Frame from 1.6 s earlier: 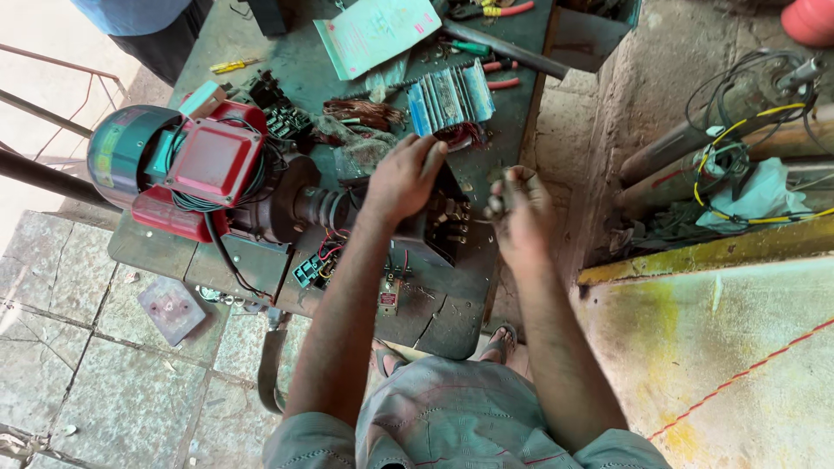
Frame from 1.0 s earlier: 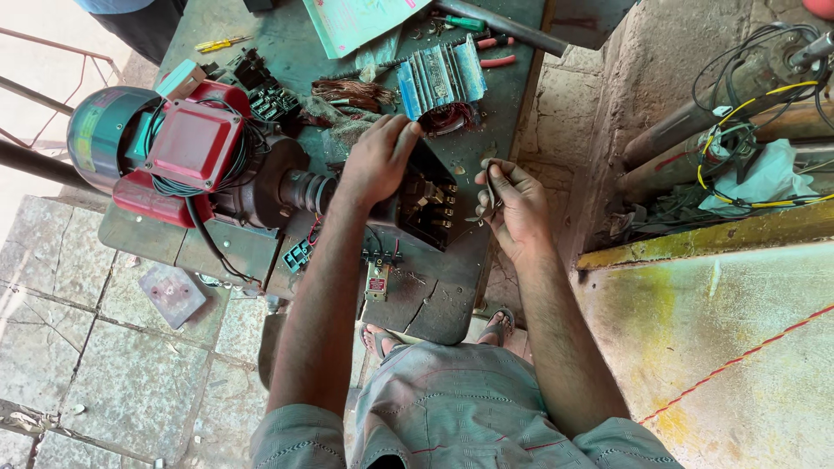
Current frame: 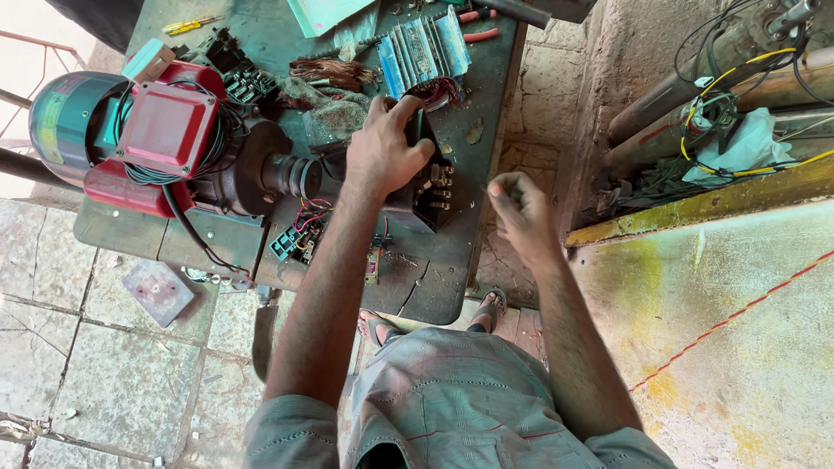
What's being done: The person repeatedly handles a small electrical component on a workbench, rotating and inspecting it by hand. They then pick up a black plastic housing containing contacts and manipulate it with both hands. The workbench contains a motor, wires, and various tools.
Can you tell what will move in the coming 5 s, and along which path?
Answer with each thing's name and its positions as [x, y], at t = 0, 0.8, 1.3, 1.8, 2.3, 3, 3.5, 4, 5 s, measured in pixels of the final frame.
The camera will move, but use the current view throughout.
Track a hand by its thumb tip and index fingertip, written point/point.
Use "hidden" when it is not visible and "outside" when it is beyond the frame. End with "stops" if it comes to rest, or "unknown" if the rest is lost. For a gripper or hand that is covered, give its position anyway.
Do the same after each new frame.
dark open box housing with contacts: [420, 182] [443, 175] [436, 203] [419, 194] stops
black contact block with brass bracket: [374, 261] [374, 261] [374, 261] [359, 254] [409, 234] [449, 263] [484, 289] [478, 301] [477, 311]
left hand: [423, 145]/[414, 105] [396, 219]/[370, 189] [432, 282]/[404, 249] [371, 269]/[342, 228] [372, 226]/[395, 203] [462, 291]/[431, 249] [489, 304]/[494, 279] [488, 306]/[501, 289] [491, 322]/[501, 310]
right hand: [491, 188]/[488, 193] [494, 252]/[485, 241] [483, 234]/[472, 225] [465, 230]/[487, 203] [522, 254]/[497, 243] [534, 257]/[532, 240] [486, 278]/[485, 264] [462, 286]/[464, 274] [458, 296]/[465, 283]

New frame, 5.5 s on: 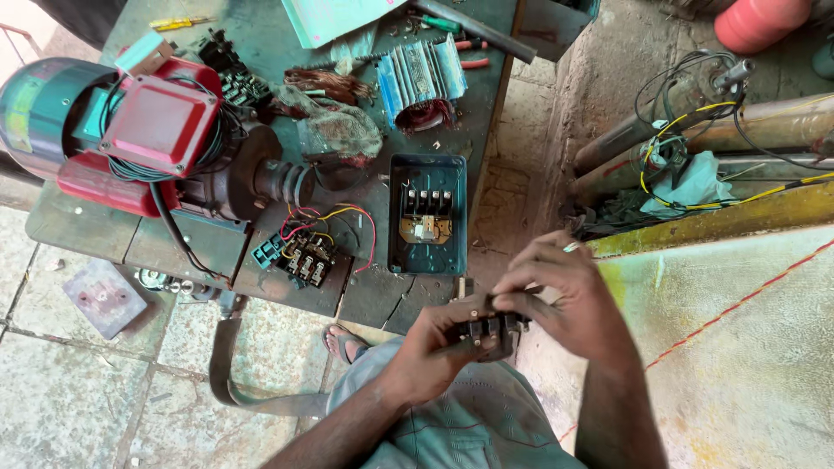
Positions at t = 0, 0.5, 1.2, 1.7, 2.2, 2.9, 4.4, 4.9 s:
black contact block with brass bracket: [490, 326] [486, 329] [485, 332] [485, 333] [475, 337] [475, 319] [485, 325] [475, 325]
small piece of sandpaper: hidden hidden hidden hidden hidden [509, 301] [532, 301] [508, 303]
left hand: [493, 339]/[505, 318] [494, 344]/[504, 328] [494, 344]/[501, 337] [494, 345]/[501, 335] [496, 353]/[503, 338] [489, 342]/[503, 318] [503, 339]/[516, 315] [501, 341]/[512, 321]
right hand: [473, 307]/[481, 294] [475, 311]/[484, 301] [471, 313]/[476, 301] [478, 316]/[485, 305] [473, 330]/[477, 320] [510, 307]/[517, 291] [499, 317]/[509, 303] [491, 318]/[510, 303]

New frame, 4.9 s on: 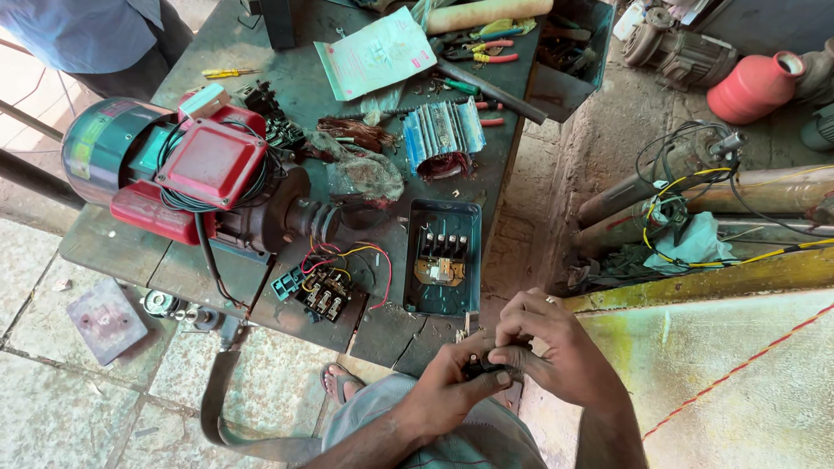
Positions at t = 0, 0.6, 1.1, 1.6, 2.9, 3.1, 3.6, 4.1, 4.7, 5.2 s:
small piece of sandpaper: [517, 345] [517, 346] [536, 338] hidden [531, 339] [532, 340] [532, 343] [527, 345] [521, 348] [528, 343]
right hand: [501, 358]/[519, 345] [495, 357]/[508, 347] [496, 352]/[510, 342] [487, 358]/[502, 349] [495, 353]/[508, 343] [495, 360]/[507, 352] [495, 356]/[508, 348] [496, 355]/[509, 346] [495, 363]/[507, 351] [502, 362]/[515, 349]

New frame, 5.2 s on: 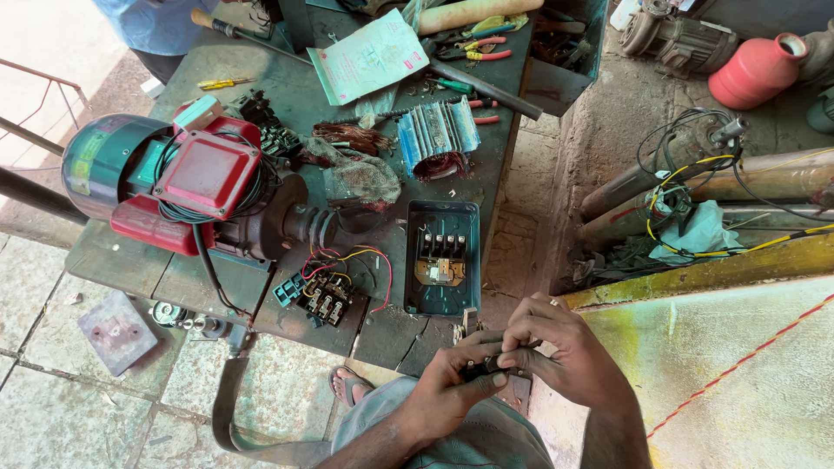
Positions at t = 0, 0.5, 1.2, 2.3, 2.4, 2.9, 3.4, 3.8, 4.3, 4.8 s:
right hand: [503, 365]/[515, 351] [503, 360]/[515, 349] [504, 358]/[517, 350] [488, 364]/[498, 356] [490, 359]/[500, 352] [493, 362]/[506, 352] [507, 351]/[517, 340] [499, 359]/[515, 348] [505, 355]/[519, 345] [491, 358]/[507, 347]

